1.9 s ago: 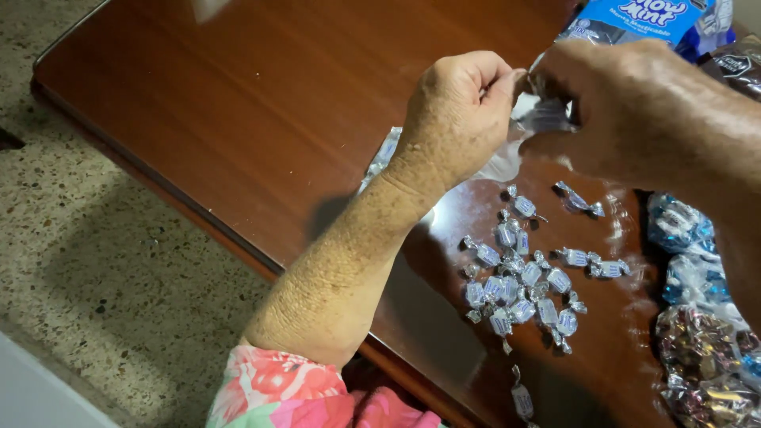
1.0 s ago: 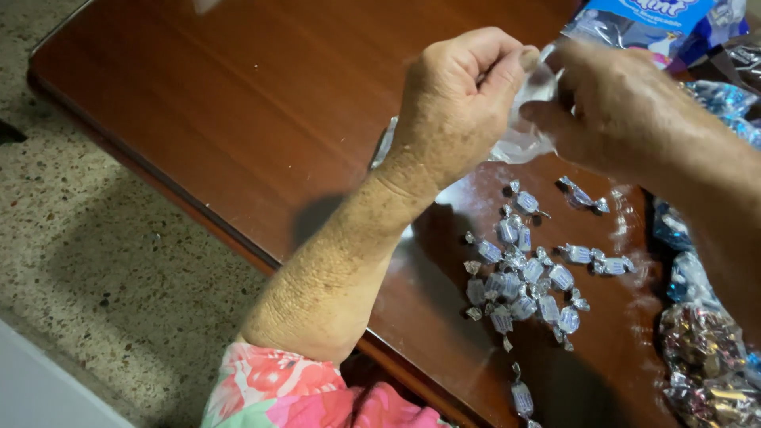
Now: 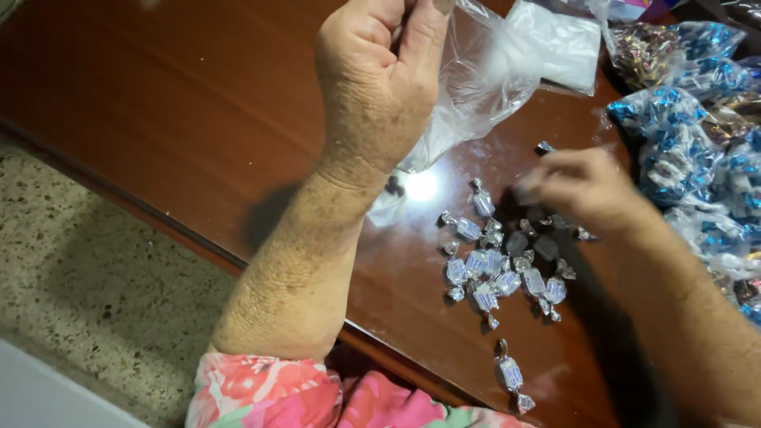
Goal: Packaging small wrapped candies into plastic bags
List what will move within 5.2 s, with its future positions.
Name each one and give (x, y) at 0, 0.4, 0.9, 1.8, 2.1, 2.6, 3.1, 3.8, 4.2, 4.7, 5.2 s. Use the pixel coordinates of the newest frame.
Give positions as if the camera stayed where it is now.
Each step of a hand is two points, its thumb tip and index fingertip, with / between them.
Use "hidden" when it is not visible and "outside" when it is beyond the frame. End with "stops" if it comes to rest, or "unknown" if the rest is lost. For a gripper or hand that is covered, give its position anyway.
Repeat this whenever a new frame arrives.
clear plastic bag: (473, 93) (492, 111) (481, 126) (455, 134) (455, 123) (452, 96) (466, 110) (476, 114) (483, 123) (443, 136) (444, 127)
bunch of silver wrapped candies: (529, 190) (563, 223) (583, 92) hidden hidden hidden hidden hidden hidden hidden hidden
bunch of silver wrapped candies: hidden hidden hidden hidden hidden hidden (486, 219) (561, 244) (576, 75) (488, 102) hidden
left hand: outside/(399, 67) (475, 16)/(469, 54) (482, 42)/(474, 71) (445, 29)/(442, 64) (450, 24)/(447, 52) outside/(402, 57) (430, 8)/(398, 68) (457, 23)/(433, 68) (469, 37)/(462, 61) (449, 32)/(436, 68) (441, 25)/(444, 52)
right hand: (529, 193)/(526, 190) (563, 244)/(558, 210) (526, 118)/(548, 81) (495, 121)/(457, 23) (491, 96)/(504, 56) (475, 200)/(493, 187) (471, 232)/(480, 217) (553, 261)/(566, 249) (538, 96)/(568, 85) (466, 132)/(481, 118) (485, 128)/(474, 72)

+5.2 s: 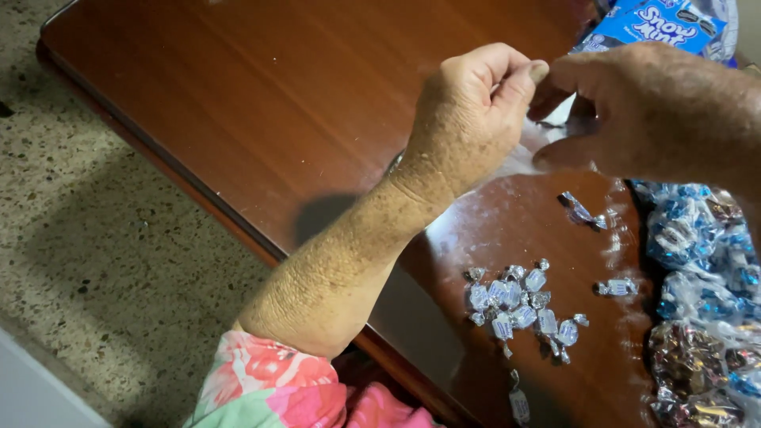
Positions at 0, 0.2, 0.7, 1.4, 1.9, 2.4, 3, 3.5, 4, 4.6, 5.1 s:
clear plastic bag: (521, 155) (524, 148) (527, 151) (520, 160) (529, 157) (537, 157) (541, 160) (534, 159) (537, 172) (504, 183) (510, 172)
bunch of silver wrapped candies: (556, 327) (556, 327) (556, 327) (558, 302) (545, 268) (548, 261) (551, 253) (586, 235) (652, 158) (538, 137) hidden
left hand: (543, 69)/(535, 91) (538, 62)/(538, 81) (513, 89)/(482, 113) (435, 144)/(415, 159) (400, 163)/(381, 179) (510, 114)/(473, 141) (547, 83)/(502, 118) (549, 88)/(518, 116) (549, 99)/(507, 125) (526, 81)/(508, 109) unknown
right hand: (545, 164)/(541, 114) (549, 142)/(543, 77) (581, 319)/(567, 281) (540, 321)/(558, 294) (567, 291)/(533, 248) (610, 325)/(613, 326) (534, 261)/(535, 241) (554, 240)/(566, 232) (652, 144)/(655, 149) (529, 180)/(537, 145) (540, 221)/(543, 198)

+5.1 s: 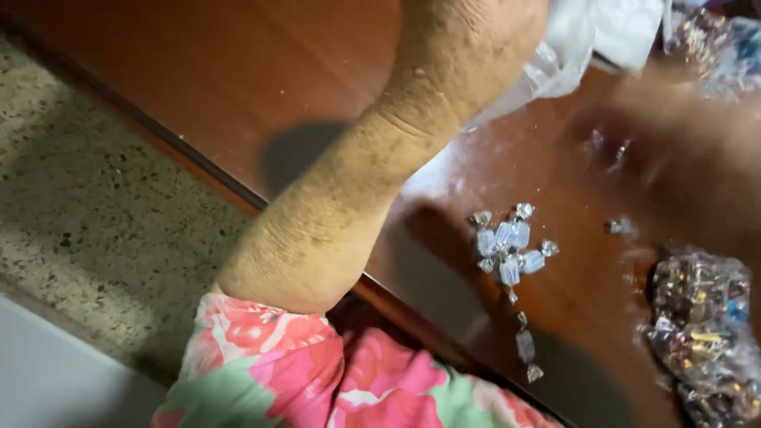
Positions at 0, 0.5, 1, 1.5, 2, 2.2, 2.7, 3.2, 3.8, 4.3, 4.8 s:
clear plastic bag: (543, 84) (549, 70) (556, 56) (564, 69) (558, 57) (563, 64) (559, 59) (560, 64) (556, 65) (531, 81) (532, 82)
bunch of silver wrapped candies: (507, 243) (548, 193) (626, 192) (612, 159) (601, 131) (642, 123) (509, 205) (605, 144) (623, 110) outside (500, 42)
right hand: (568, 148)/(574, 119) (561, 196)/(568, 192) (731, 158)/(643, 154) (642, 156)/(635, 155) (624, 110)/(613, 114) (721, 103)/(676, 82) (497, 238)/(511, 179) (673, 110)/(609, 109) (637, 94)/(635, 70) outside (515, 98)/(548, 99)

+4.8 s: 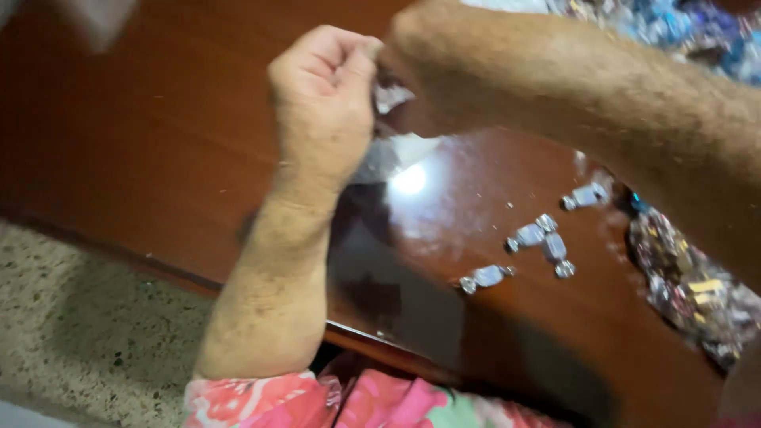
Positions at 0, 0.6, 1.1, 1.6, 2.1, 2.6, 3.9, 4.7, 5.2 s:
clear plastic bag: (386, 143) (394, 119) (432, 114) (445, 122) (396, 139) (395, 159) (373, 126) (384, 125) (397, 125)
bunch of silver wrapped candies: hidden hidden (518, 270) (577, 132) (438, 61) hidden hidden hidden (450, 108)
left hand: (374, 42)/(382, 57) (381, 36)/(390, 51) (401, 51)/(412, 56) (416, 66)/(428, 70) (393, 57)/(406, 74) (384, 53)/(388, 71) (347, 27)/(353, 20) (357, 81)/(342, 90) (379, 77)/(386, 84)
right hand: (415, 140)/(442, 132) (442, 78)/(447, 89) (493, 289)/(498, 213) (547, 147)/(549, 140) (417, 51)/(420, 38) (399, 119)/(399, 128) (385, 19)/(382, 4) (440, 239)/(417, 227) (471, 104)/(463, 88)

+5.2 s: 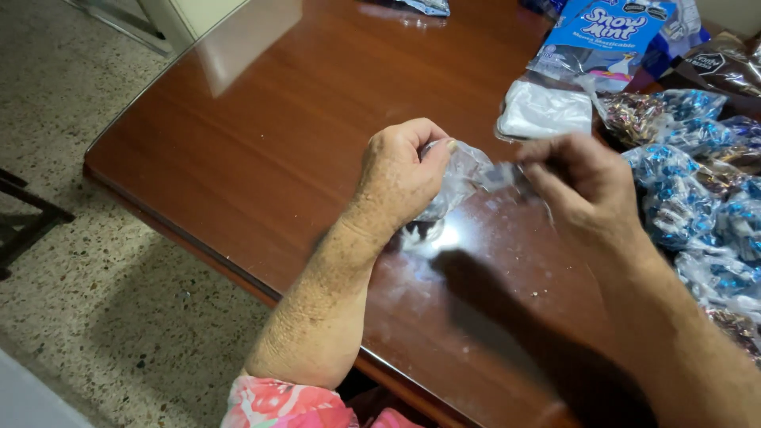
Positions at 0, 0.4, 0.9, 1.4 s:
clear plastic bag: (454, 184) (447, 182) (423, 181) (435, 176)
left hand: (446, 145)/(450, 152) (442, 137)/(449, 144) (421, 113)/(434, 127) (406, 108)/(415, 120)
right hand: (518, 177)/(513, 163) (471, 136)/(464, 133) (432, 148)/(422, 143) (465, 148)/(460, 157)

